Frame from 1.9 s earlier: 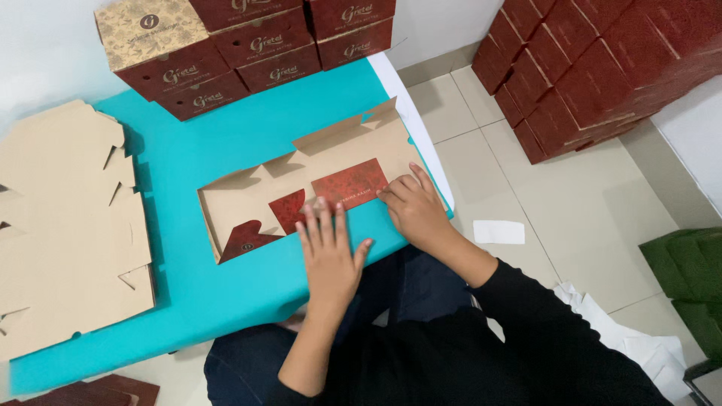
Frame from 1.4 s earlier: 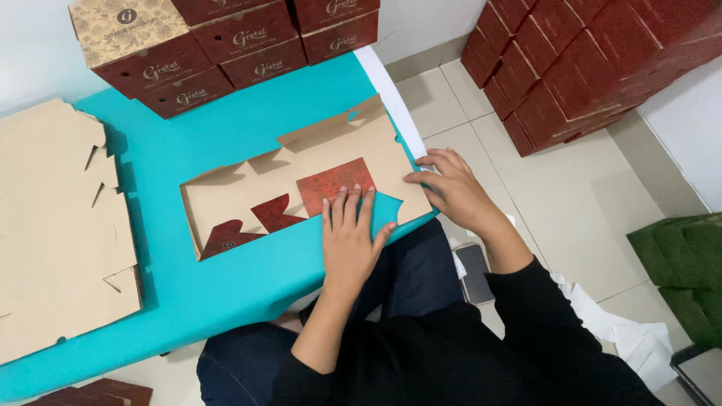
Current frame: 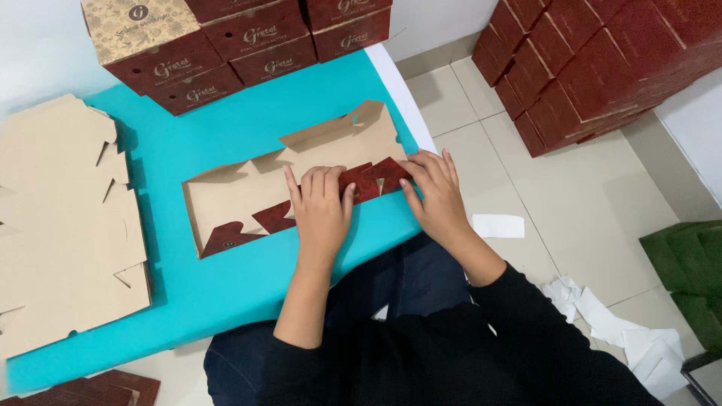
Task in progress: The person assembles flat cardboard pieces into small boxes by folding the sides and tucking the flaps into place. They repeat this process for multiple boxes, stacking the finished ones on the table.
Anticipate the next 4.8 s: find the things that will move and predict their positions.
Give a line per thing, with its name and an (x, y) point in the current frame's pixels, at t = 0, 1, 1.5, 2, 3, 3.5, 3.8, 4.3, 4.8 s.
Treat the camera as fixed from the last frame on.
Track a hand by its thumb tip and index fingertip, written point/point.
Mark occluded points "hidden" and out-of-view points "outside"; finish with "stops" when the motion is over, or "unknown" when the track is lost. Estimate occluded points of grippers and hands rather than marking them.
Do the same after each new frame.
red and tan cardboard box with patterned lid: (298, 179) (295, 185) (292, 182) (290, 194) (294, 194) (294, 196) (297, 192) (288, 188) (287, 184)
left hand: (353, 185)/(342, 169) (352, 187)/(346, 184) (346, 186)/(344, 185) (348, 194)/(356, 185) (318, 277)/(291, 267) (316, 224)/(315, 222) (328, 204)/(330, 202) (334, 204)/(336, 193) (341, 207)/(342, 196)
right hand: (402, 181)/(401, 163) (399, 177)/(394, 168) (405, 181)/(403, 183) (373, 192)/(362, 180) (363, 191)/(361, 185) (361, 189)/(353, 183) (360, 190)/(353, 185) (357, 193)/(351, 191) (350, 196)/(347, 192)

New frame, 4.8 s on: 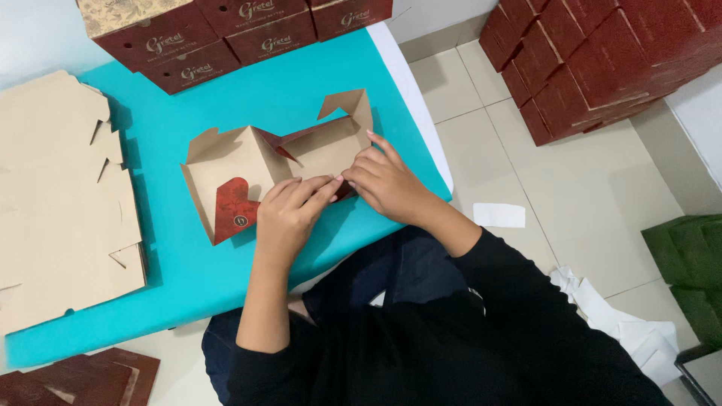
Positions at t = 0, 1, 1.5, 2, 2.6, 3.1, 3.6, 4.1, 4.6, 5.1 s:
red and tan cardboard box with patterned lid: (282, 168) (282, 167) (280, 168) (282, 163) (270, 151) (270, 149) (280, 120) (288, 105) (293, 108) (299, 110)
left hand: (337, 193)/(339, 182) (326, 187)/(328, 178) (327, 184)/(328, 177) (329, 190)/(328, 168) (264, 190)/(268, 184) (299, 217)/(279, 189) (268, 175)/(261, 166) (280, 172)/(277, 164) (285, 171)/(280, 162) (288, 169)/(283, 158)
right hand: (347, 182)/(344, 178) (343, 183)/(340, 181) (335, 184)/(333, 181) (334, 188)/(333, 185) (354, 153)/(352, 136) (319, 183)/(306, 167) (310, 129)/(306, 123) (296, 144)/(291, 140) (301, 141)/(297, 135) (305, 148)/(304, 136)

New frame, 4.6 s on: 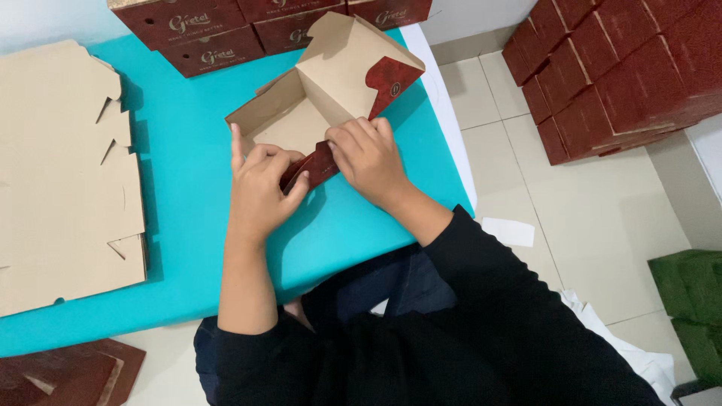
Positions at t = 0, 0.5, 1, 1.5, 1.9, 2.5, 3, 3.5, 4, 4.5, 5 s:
left hand: (306, 172)/(302, 161) (309, 170)/(305, 158) (315, 172)/(309, 159) (317, 173)/(308, 160) (317, 177)/(296, 172) (308, 172)/(291, 170) (309, 176)/(296, 173) (292, 160)/(280, 159) (306, 162)/(294, 164) (311, 168)/(302, 171) (303, 163)/(296, 158)
right hand: (327, 142)/(324, 135) (330, 149)/(331, 136) (333, 151)/(322, 144) (325, 158)/(318, 154) (320, 164)/(310, 157) (324, 160)/(320, 150) (317, 161)/(322, 163) (322, 156)/(321, 150) (320, 161)/(320, 154) (324, 154)/(323, 153) (317, 162)/(311, 158)

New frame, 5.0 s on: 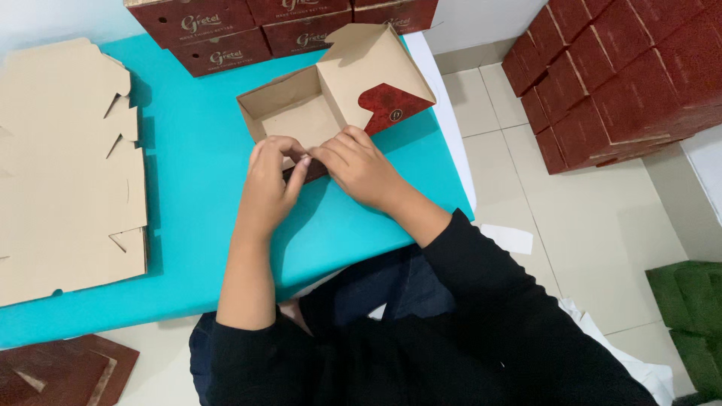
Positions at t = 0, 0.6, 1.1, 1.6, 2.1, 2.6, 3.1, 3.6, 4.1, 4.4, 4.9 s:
red and tan cardboard box with patterned lid: (333, 101) (331, 111) (329, 148) (310, 153) (334, 167) (319, 160) (319, 165) (320, 166) (328, 147) (328, 146) (329, 140)
left hand: (306, 159)/(299, 153) (229, 130)/(223, 113) (296, 160)/(281, 118) (266, 140)/(257, 111) (317, 177)/(269, 111) (275, 155)/(252, 109) (276, 161)/(256, 110) (286, 160)/(257, 108) (275, 173)/(282, 122) (267, 179)/(271, 131) (289, 176)/(279, 172)
right hand: (319, 158)/(313, 154) (365, 149)/(356, 150) (389, 154)/(379, 159) (342, 122)/(349, 67) (360, 132)/(352, 91) (367, 125)/(355, 97) (365, 136)/(359, 102) (365, 139)/(358, 104) (371, 149)/(360, 109) (393, 160)/(372, 115) (384, 153)/(387, 152)

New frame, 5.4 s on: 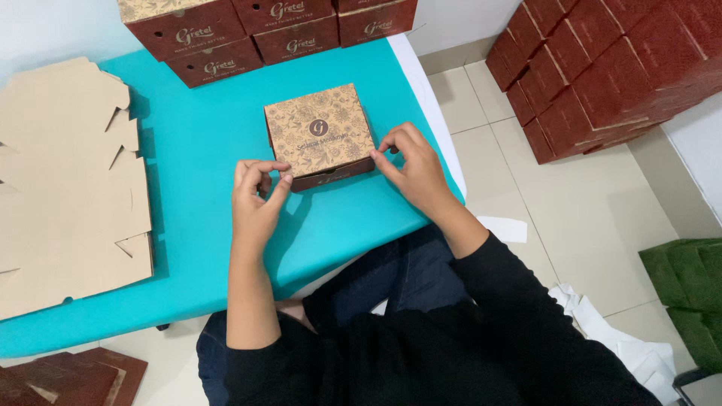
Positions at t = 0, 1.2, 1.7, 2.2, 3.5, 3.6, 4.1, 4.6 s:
red and tan cardboard box with patterned lid: (320, 136) (131, 37) outside outside stops
flat die-cut cardboard box blank: (61, 186) (61, 186) (61, 186) (61, 186) (16, 159) (36, 166) outside (215, 230)
left hand: (288, 176)/(285, 168) (169, 101)/(104, 75) outside (192, 180)/(134, 135) outside outside outside (309, 302)/(308, 291)
right hand: (373, 153)/(382, 151) (349, 152)/(344, 125) (345, 167)/(335, 141) (348, 170)/(336, 146) (346, 173)/(336, 148) (346, 172)/(337, 148) (346, 173)/(336, 149) (351, 148)/(333, 151)

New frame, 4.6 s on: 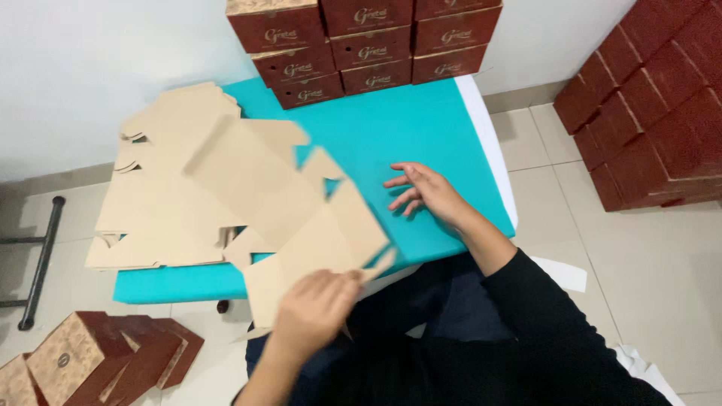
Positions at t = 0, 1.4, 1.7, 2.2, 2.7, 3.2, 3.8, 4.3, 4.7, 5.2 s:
flat die-cut cardboard box blank: (288, 220) (380, 160) (383, 160) (385, 168) (389, 172) (396, 187) (395, 184) (400, 186) (398, 171) (388, 158)
left hand: (356, 291)/(356, 282) (374, 222)/(366, 213) (393, 258)/(384, 221) (372, 271)/(354, 222) (367, 260)/(359, 231) (347, 203)/(328, 163) (368, 225)/(356, 195) (358, 243)/(317, 196) (347, 227)/(291, 186) (379, 218)/(369, 184)
right hand: (407, 167)/(391, 169) (432, 201)/(422, 176) (397, 264)/(396, 218) (408, 240)/(404, 208) (416, 240)/(413, 218) (405, 171)/(415, 167) (409, 220)/(403, 191) (435, 236)/(445, 177) (441, 214)/(458, 158) (394, 214)/(389, 189)

